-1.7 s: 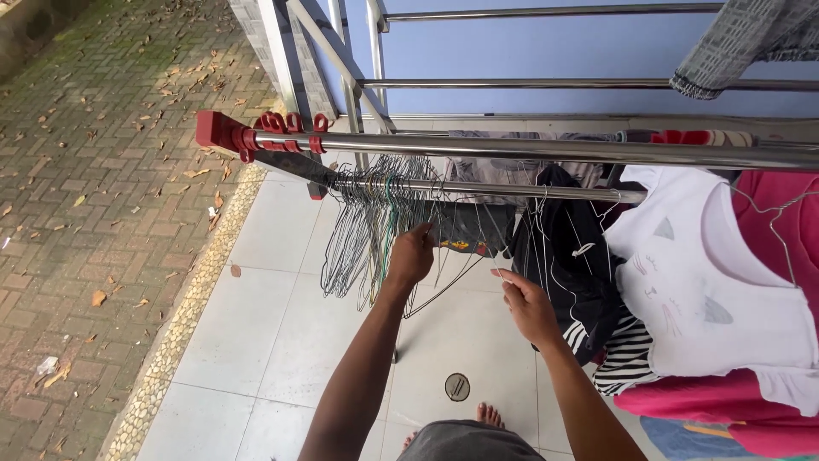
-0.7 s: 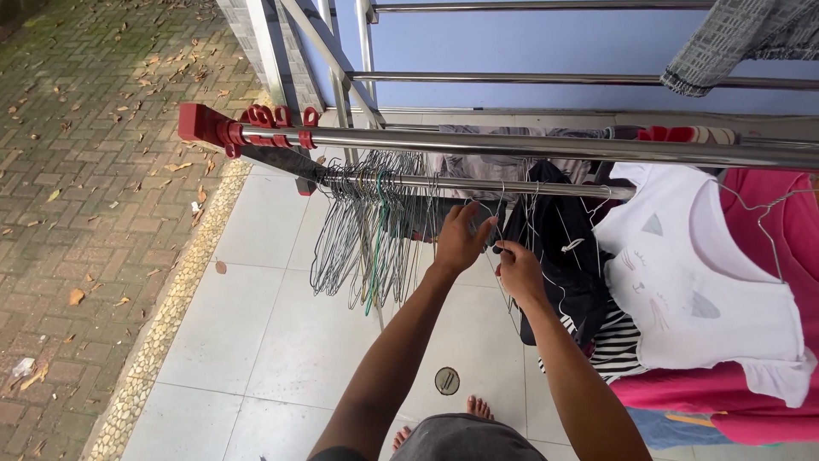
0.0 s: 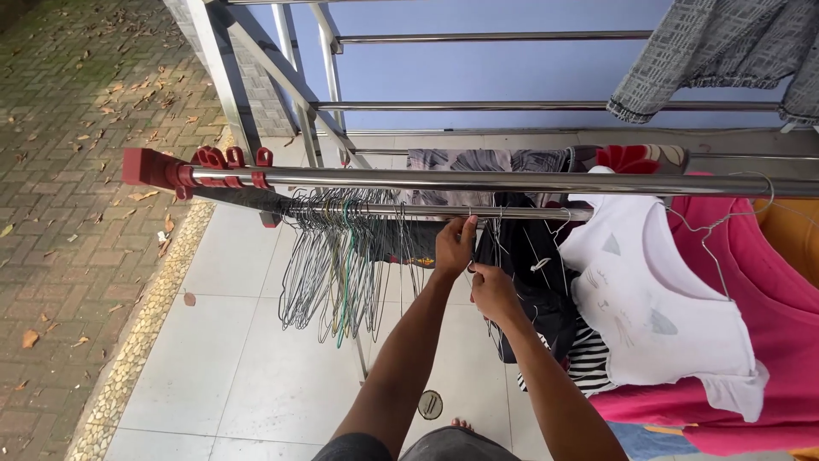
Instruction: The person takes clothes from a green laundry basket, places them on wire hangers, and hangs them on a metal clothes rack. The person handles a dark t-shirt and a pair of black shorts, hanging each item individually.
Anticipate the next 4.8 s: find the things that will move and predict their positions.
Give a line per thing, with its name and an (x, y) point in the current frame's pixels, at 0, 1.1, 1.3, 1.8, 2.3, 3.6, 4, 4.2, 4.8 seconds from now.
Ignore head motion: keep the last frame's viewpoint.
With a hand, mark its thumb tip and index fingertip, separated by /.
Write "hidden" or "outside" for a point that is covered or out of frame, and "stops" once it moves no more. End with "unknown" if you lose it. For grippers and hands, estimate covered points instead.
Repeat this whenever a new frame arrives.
gray wire hanger: hidden (397, 271) (397, 272) (411, 279) (405, 296) (431, 279) (435, 281) (429, 280) (421, 285)
gray wire hanger: (479, 262) (427, 270) (432, 271) (436, 278) (448, 281) (445, 283) (444, 281) (446, 284) (454, 289)
left hand: (475, 218)/(473, 233) (400, 258)/(403, 272) (400, 261)/(404, 276) (419, 270)/(419, 288) (403, 283)/(408, 302) (428, 263)/(422, 259) (424, 267)/(427, 275) (421, 264)/(426, 273) (418, 264)/(422, 271)
right hand: (475, 277)/(468, 267) (420, 264)/(414, 260) (428, 266)/(418, 262) (430, 270)/(422, 271) (443, 270)/(432, 270) (438, 278)/(431, 277) (438, 274)/(434, 282) (443, 276)/(438, 280) (453, 282)/(446, 283)

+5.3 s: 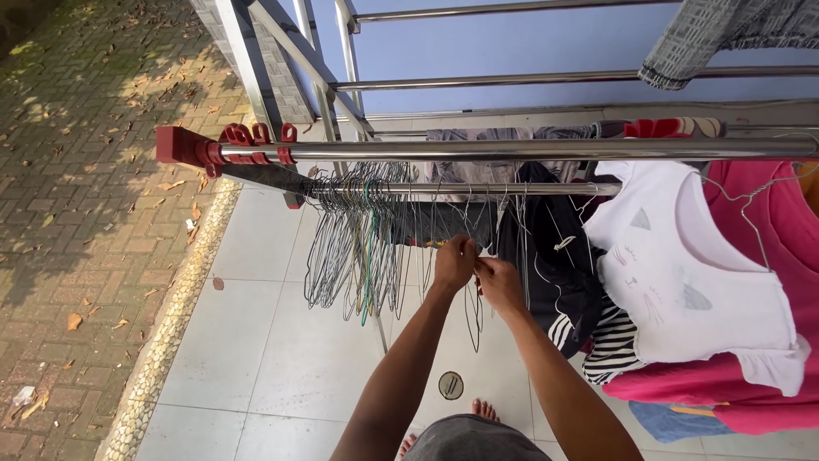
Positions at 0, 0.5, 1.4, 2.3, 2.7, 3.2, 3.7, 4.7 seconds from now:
white wire hanger: hidden (525, 248) (525, 248) (536, 235) (561, 286) outside outside outside
gray wire hanger: (466, 266) (448, 257) (466, 252) (477, 238) (473, 252) hidden hidden hidden
gray wire hanger: (481, 266) (492, 264) (487, 251) (465, 233) (456, 253) hidden hidden hidden
left hand: (474, 240)/(474, 243) (449, 240)/(453, 246) (477, 243)/(479, 226) (486, 243)/(485, 237) (556, 279)/(563, 243) (792, 432)/(771, 424) outside outside
right hand: (476, 263)/(471, 264) (484, 255)/(476, 255) (484, 243)/(483, 228) (546, 248)/(539, 230) (575, 330)/(567, 312) outside/(815, 448) outside outside

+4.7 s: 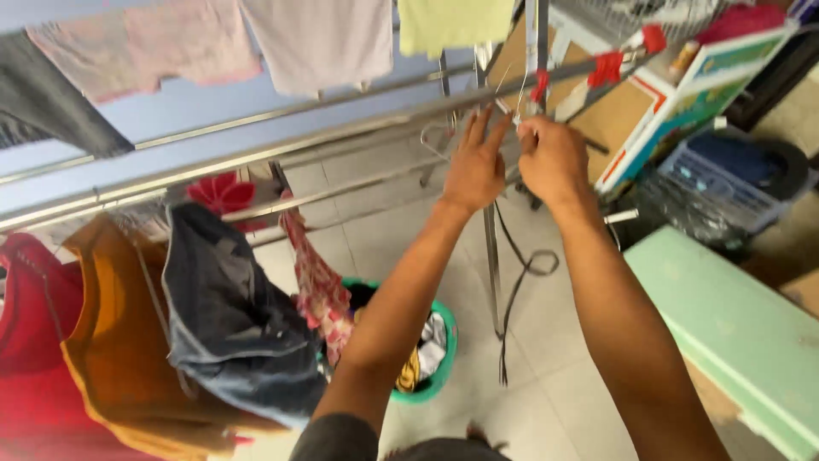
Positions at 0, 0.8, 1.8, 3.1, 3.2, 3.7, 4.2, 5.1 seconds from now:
white wire hanger: (522, 147) (508, 164) stops
dark gray t-shirt: hidden hidden hidden hidden hidden (355, 366) (355, 366) (401, 309)
green laundry basket: (399, 339) (399, 339) (399, 339) (399, 339) (399, 339) (399, 339) (401, 328) (443, 345)
left hand: (495, 156)/(511, 115) (481, 160)/(465, 116) (368, 341)/(371, 347) (389, 377)/(390, 381) (383, 377)/(378, 389) (371, 360)/(362, 360) (381, 365)/(375, 361) (418, 312)/(417, 324)
right hand: (527, 130)/(520, 131) (523, 136)/(529, 111) (456, 317)/(460, 320) (463, 337)/(465, 337) (462, 342)/(464, 341) (429, 326)/(433, 323) (441, 330)/(456, 315) (456, 363)/(466, 353)

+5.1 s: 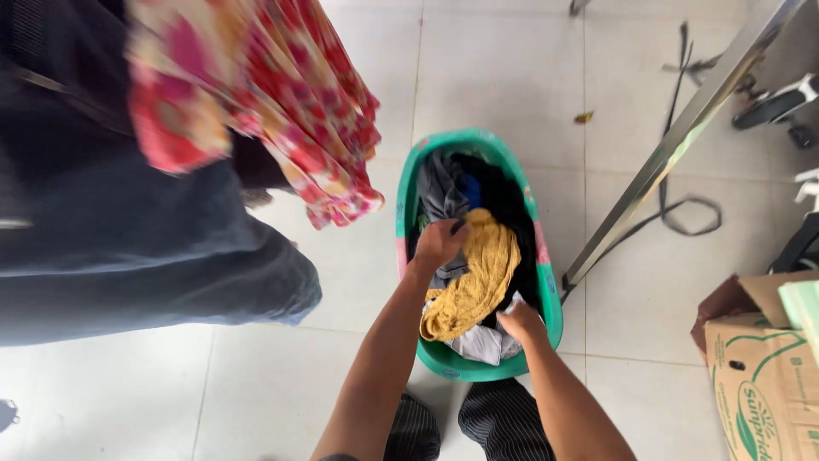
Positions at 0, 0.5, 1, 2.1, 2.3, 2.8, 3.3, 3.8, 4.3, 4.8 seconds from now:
dark gray t-shirt: (443, 205) (545, 236) (580, 334) (715, 276) outside hidden hidden (462, 341) (440, 300) (462, 341)
left hand: (467, 221)/(458, 240) outside (437, 244)/(413, 230) (367, 150)/(389, 155) unknown
right hand: (488, 311)/(509, 301) (713, 122)/(680, 146) unknown

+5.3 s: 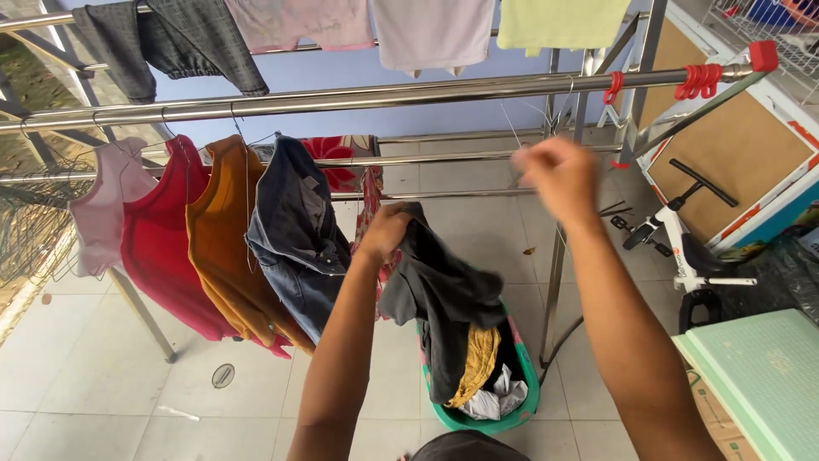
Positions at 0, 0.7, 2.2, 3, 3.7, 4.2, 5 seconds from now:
white wire hanger: (548, 151) (571, 159) (468, 264) (461, 254) (442, 261) (416, 246) (424, 239)
dark gray t-shirt: (438, 292) (423, 290) (431, 266) (434, 272) (412, 294) (425, 283) (458, 300)
left hand: (407, 218)/(418, 213) (419, 224)/(426, 217) (466, 255)/(459, 221) (462, 217)/(442, 218) (432, 222)/(414, 227) (399, 217)/(387, 226) (406, 221)/(392, 229)
right hand: (522, 151)/(526, 160) (575, 126)/(561, 126) (478, 243)/(464, 239) (516, 247)/(501, 225) (457, 299)/(458, 290) (531, 258)/(519, 250) (555, 244)/(550, 254)

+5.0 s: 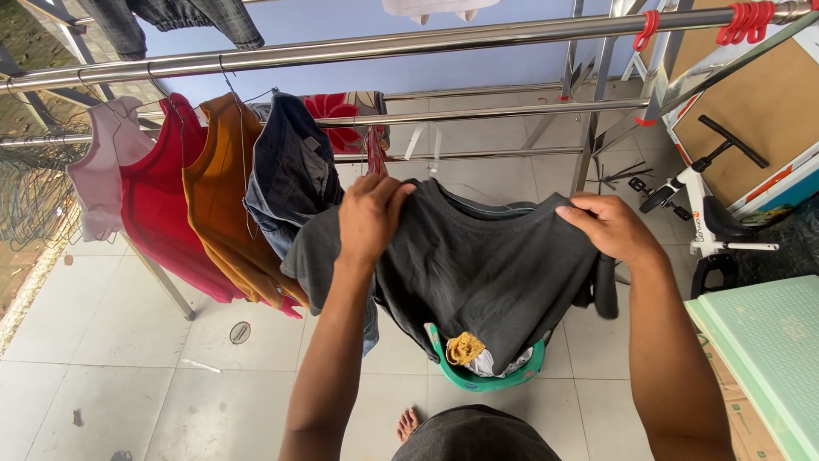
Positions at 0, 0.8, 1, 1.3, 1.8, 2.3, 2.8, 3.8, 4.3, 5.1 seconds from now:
white wire hanger: (433, 205) (515, 223) (517, 225) (512, 227) (505, 231) (500, 259) (459, 233) (468, 225) (445, 230) (454, 244)
dark gray t-shirt: (467, 269) (442, 273) (415, 269) (408, 278) (422, 283) (416, 290) (431, 279) (460, 271) (455, 276) (481, 287)
left hand: (413, 186)/(398, 195) (422, 219)/(421, 226) (433, 213)/(427, 219) (433, 205)/(420, 206) (422, 205)/(415, 208) (422, 235)/(422, 238) (401, 228)/(396, 233) (410, 230)/(396, 240) (408, 224)/(392, 241) (460, 243)/(447, 252)
right hand: (572, 210)/(566, 221) (523, 194)/(516, 196) (520, 198)/(511, 199) (531, 200)/(510, 200) (453, 234)/(457, 230) (445, 274)/(437, 273) (523, 241)/(519, 242) (567, 228)/(566, 215) (543, 246)/(537, 238) (487, 255)/(483, 230)

